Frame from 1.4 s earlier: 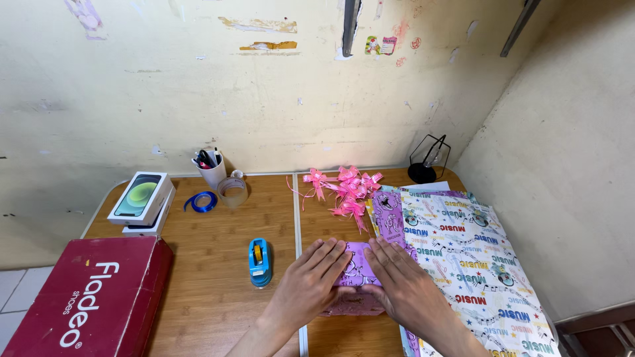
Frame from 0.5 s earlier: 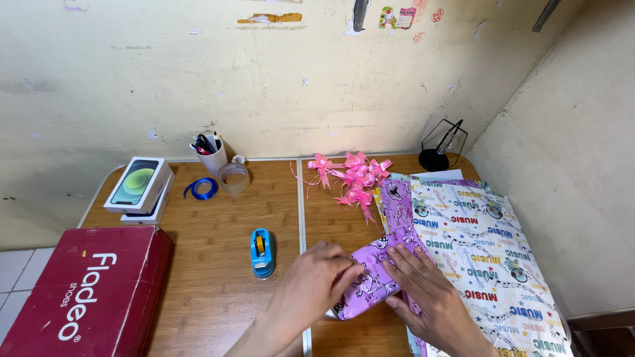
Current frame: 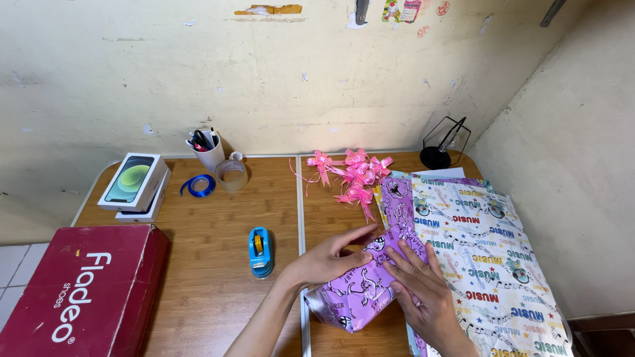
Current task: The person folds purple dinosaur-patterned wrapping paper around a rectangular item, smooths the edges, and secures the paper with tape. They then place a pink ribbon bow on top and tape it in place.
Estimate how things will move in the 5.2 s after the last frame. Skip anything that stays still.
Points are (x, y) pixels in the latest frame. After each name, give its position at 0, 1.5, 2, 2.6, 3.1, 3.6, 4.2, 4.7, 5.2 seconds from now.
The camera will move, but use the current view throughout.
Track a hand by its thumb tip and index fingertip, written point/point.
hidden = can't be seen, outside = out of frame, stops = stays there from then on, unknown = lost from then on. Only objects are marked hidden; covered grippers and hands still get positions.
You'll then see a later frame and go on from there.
box wrapped in purple dinosaur paper: (363, 284) (346, 283) (364, 268) (357, 274) (356, 274) (352, 273) (357, 276) (360, 276) (372, 271)
left hand: (368, 260)/(377, 225) (329, 228)/(329, 220) (347, 256)/(338, 245) (332, 278)/(323, 260) (325, 276)/(322, 264) (329, 281)/(324, 270) (329, 276)/(325, 270) (354, 272)/(340, 249) (356, 261)/(352, 248)
right hand: (392, 283)/(385, 264) (363, 280)/(366, 263) (392, 255)/(392, 240) (382, 269)/(379, 256) (381, 269)/(377, 259) (380, 275)/(375, 262) (379, 259)/(375, 249) (374, 251)/(373, 244) (422, 277)/(420, 269)

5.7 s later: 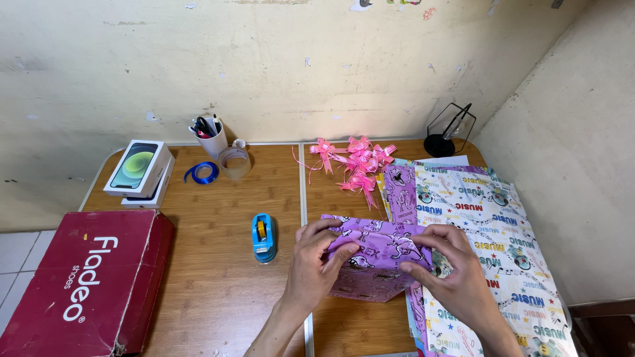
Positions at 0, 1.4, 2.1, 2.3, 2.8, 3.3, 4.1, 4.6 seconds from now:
box wrapped in purple dinosaur paper: (375, 257) (373, 266) (377, 278) (380, 296) (382, 296) (381, 293) (378, 297) (379, 301)
left hand: (357, 249)/(353, 241) (369, 278)/(359, 258) (359, 266)/(350, 249) (357, 278)/(343, 281) (362, 287)/(343, 283) (369, 293)/(353, 282) (369, 283)/(352, 284) (371, 286)/(368, 268)
right hand: (405, 267)/(414, 244) (392, 273)/(390, 248) (394, 275)/(397, 271) (394, 292)/(403, 294) (394, 299)/(397, 291) (398, 298)/(399, 290) (386, 288)/(392, 287) (389, 292)/(391, 282)

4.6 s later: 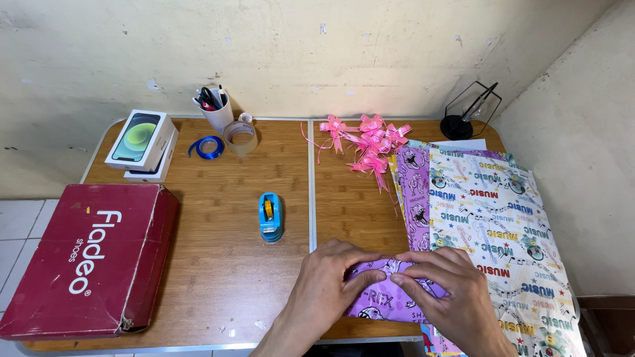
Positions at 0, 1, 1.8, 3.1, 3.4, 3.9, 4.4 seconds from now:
box wrapped in purple dinosaur paper: (390, 292) (382, 278) (381, 268) (389, 275) (389, 263) stops
left hand: (384, 277)/(380, 257) (363, 258)/(372, 238) (338, 292)/(325, 274) (409, 309)/(395, 260) (403, 297)/(392, 253) (417, 309)/(412, 260) (414, 306)/(418, 263)
right hand: (401, 282)/(404, 272) (389, 264)/(397, 251) (397, 255)/(403, 247) (402, 261)/(403, 255) (431, 263)/(428, 223) (431, 274)/(431, 230) (434, 289)/(430, 230)

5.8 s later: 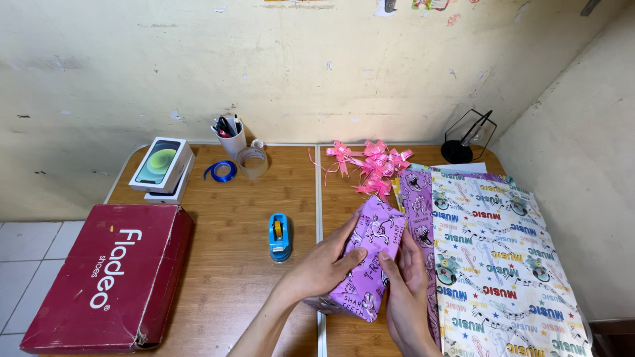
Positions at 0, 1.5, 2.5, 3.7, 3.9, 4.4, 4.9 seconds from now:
box wrapped in purple dinosaur paper: (367, 260) (363, 250) (369, 253) (358, 258) (359, 264) (360, 268) (366, 286)
left hand: (364, 252)/(358, 212) (360, 243)/(337, 218) (355, 239)/(351, 211) (364, 219)/(358, 191) (370, 222)/(366, 197) (366, 233)/(358, 196) (377, 247)/(371, 225)
right hand: (384, 256)/(400, 229) (374, 243)/(376, 206) (375, 243)/(386, 208) (355, 327)/(381, 261) (356, 285)/(378, 236) (385, 219)/(388, 198) (379, 229)/(377, 225)

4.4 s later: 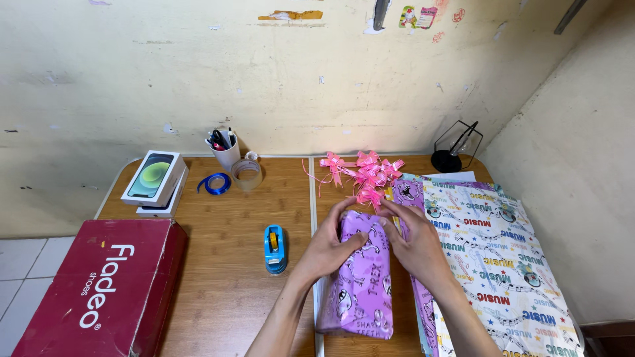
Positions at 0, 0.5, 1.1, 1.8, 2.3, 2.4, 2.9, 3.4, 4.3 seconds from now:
box wrapped in purple dinosaur paper: (360, 274) (366, 291) (401, 291) (404, 288) (402, 288) (402, 286) (399, 294) (404, 281) (393, 266)
left hand: (365, 238)/(357, 202) (377, 252)/(370, 231) (408, 259)/(386, 240) (410, 258)/(385, 239) (408, 256)/(388, 237) (406, 256)/(392, 229) (398, 254)/(391, 236) (379, 271)/(392, 240) (355, 292)/(374, 245)
right hand: (384, 224)/(385, 204) (377, 235)/(375, 231) (400, 238)/(408, 233) (394, 236)/(405, 226) (385, 233)/(401, 224) (389, 228)/(395, 216) (403, 296)/(415, 249) (405, 274)/(391, 236) (392, 293)/(396, 243)

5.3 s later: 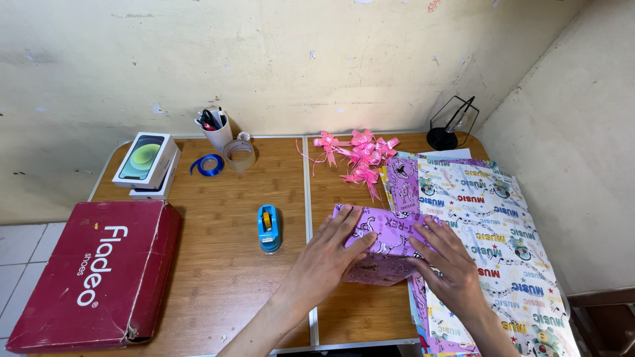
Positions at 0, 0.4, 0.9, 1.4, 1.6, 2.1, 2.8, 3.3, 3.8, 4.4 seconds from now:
box wrapped in purple dinosaur paper: (383, 243) (377, 234) (362, 266) (357, 277) (357, 270) (367, 194) (361, 200) (364, 203) (324, 225) (353, 237)
left hand: (363, 256)/(374, 233) (363, 240)/(364, 213) (352, 206)/(348, 197) (341, 211)/(337, 207) (343, 207)/(339, 201) (342, 203)/(345, 188) (355, 185)/(342, 170) (349, 184)/(325, 168) (281, 220)/(261, 198) (312, 245)/(300, 232)
right hand: (407, 260)/(407, 237) (403, 242)/(410, 221) (389, 213)/(386, 203) (375, 217)/(375, 214) (380, 215)/(380, 206) (389, 217)/(390, 203) (385, 213)/(381, 208) (409, 209)/(389, 198) (373, 239)/(379, 227) (394, 257)/(416, 236)

